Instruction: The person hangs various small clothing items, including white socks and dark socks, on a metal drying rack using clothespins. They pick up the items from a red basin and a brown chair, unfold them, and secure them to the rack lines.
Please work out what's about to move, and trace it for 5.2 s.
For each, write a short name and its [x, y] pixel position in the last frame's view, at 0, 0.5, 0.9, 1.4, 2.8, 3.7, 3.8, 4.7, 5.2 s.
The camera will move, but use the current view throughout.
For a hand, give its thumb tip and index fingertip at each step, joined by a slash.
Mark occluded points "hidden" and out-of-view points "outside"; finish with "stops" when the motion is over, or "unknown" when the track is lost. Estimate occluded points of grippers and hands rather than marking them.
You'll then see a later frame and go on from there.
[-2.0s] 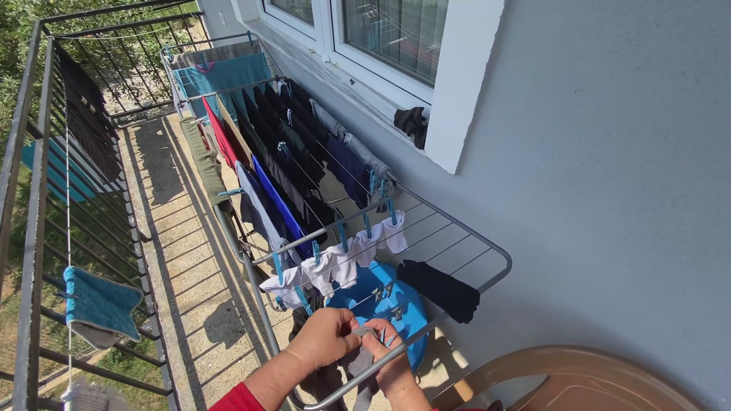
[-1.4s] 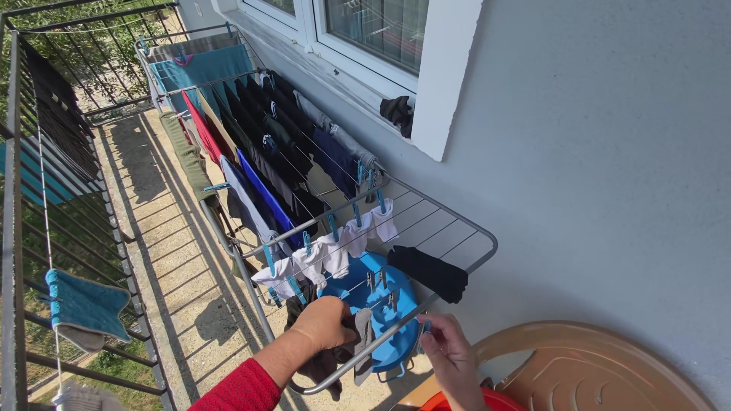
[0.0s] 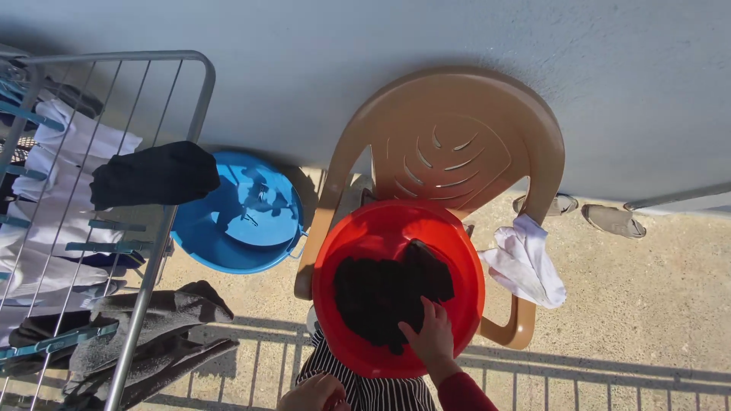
pair of dark grey socks with white logos: [383, 295] [373, 291] [358, 296] [350, 296] [379, 308] [357, 297] [348, 305] [468, 355] [507, 381]
left hand: [351, 404]/[340, 402] outside [372, 353]/[329, 304] [329, 304]/[347, 304] [414, 366]/[416, 364] [334, 299]/[333, 298] [323, 313]/[322, 305] outside outside
right hand: [404, 321]/[426, 297] [386, 305]/[391, 281] [361, 312]/[359, 285] [379, 306]/[363, 279] [397, 310]/[391, 295] unknown

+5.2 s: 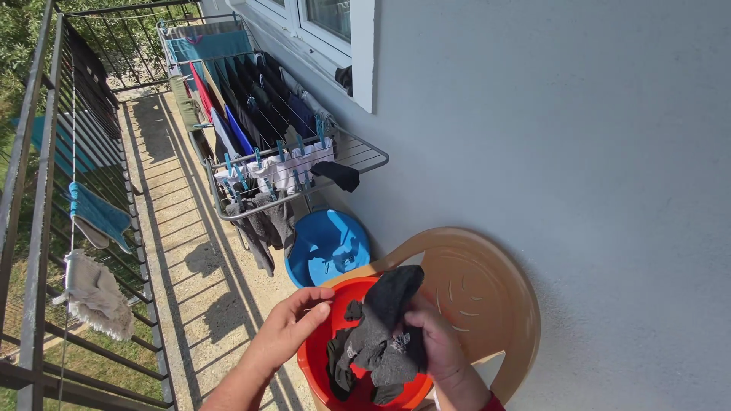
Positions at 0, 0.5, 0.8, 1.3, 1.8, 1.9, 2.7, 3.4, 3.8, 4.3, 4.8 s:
pair of dark grey socks with white logos: [386, 329] [326, 348] [297, 314] [237, 323] [235, 313] [230, 324] [214, 310] [196, 300] [253, 295] [288, 274] [298, 256]
left hand: [326, 305]/[335, 295] [285, 318]/[296, 315] [272, 316]/[310, 305] [224, 283]/[225, 272] [237, 321]/[242, 297] [232, 306]/[235, 305] [208, 297]/[205, 283] [190, 293]/[198, 256] [252, 286]/[248, 291] [289, 274]/[291, 272] [310, 275]/[305, 279]
right hand: [407, 317]/[390, 283] [377, 303]/[382, 300] [312, 326]/[317, 315] [294, 373]/[290, 349] [239, 308]/[240, 299] [235, 302]/[235, 303] [233, 298]/[233, 293] [219, 295]/[220, 290] [265, 283]/[263, 286] [315, 228]/[305, 230] [305, 202]/[309, 201]

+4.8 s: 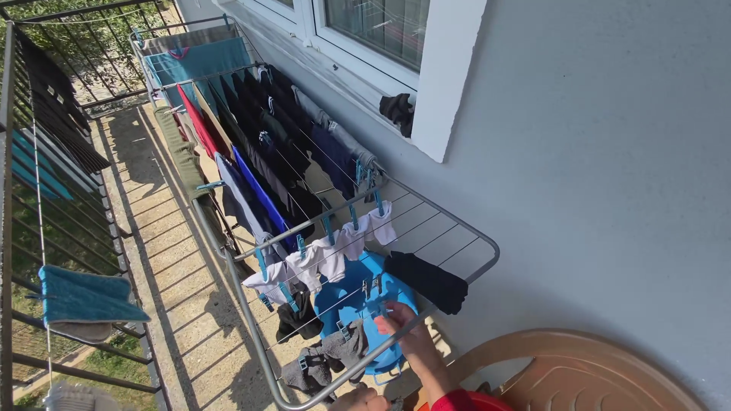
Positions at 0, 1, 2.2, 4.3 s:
pair of dark grey socks with white logos: [384, 407] [382, 334] [385, 327] [386, 328]
blue clothespin: [380, 311] hidden [413, 314] [385, 299]
left hand: [387, 404]/[380, 409] [389, 380]/[377, 353] [362, 316]/[358, 323] outside
right hand: [382, 318]/[380, 306] [387, 319]/[391, 307] [413, 335]/[418, 312] outside

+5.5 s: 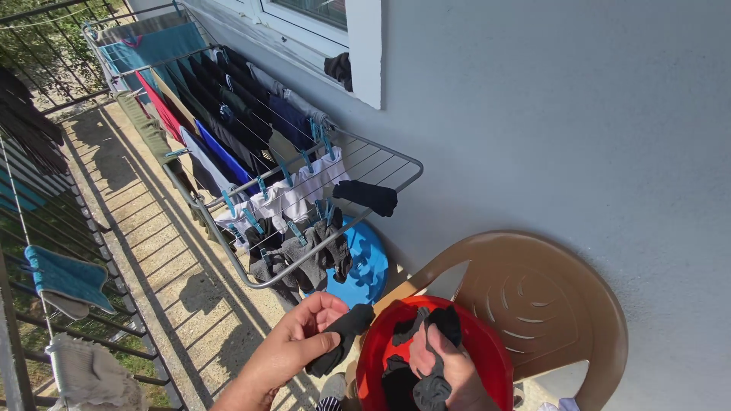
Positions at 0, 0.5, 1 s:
long black socks: [394, 337] [381, 303] [361, 304]
left hand: [337, 337]/[348, 311] [317, 326]/[307, 322] [257, 282]/[265, 280]
right hand: [431, 325]/[431, 355] [422, 290]/[422, 278] [427, 302]/[430, 297]

